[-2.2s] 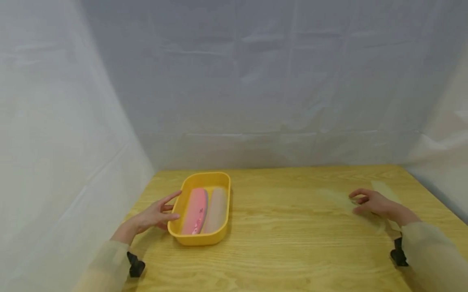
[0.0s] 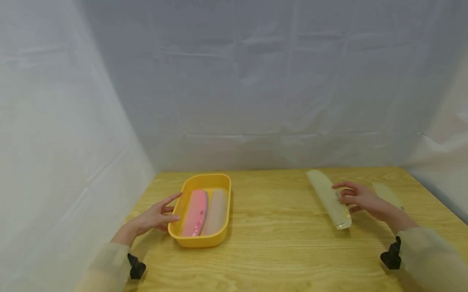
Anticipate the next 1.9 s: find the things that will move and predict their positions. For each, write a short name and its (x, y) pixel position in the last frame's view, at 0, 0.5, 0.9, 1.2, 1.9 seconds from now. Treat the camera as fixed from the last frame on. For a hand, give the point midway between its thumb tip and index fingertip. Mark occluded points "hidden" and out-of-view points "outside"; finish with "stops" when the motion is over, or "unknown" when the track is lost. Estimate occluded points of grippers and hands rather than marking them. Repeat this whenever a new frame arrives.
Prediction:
pale yellow translucent comb: (329, 199) (303, 196) (283, 199) (269, 200) (248, 191)
right hand: (325, 192) (300, 190) (280, 192) (266, 193) (246, 185)

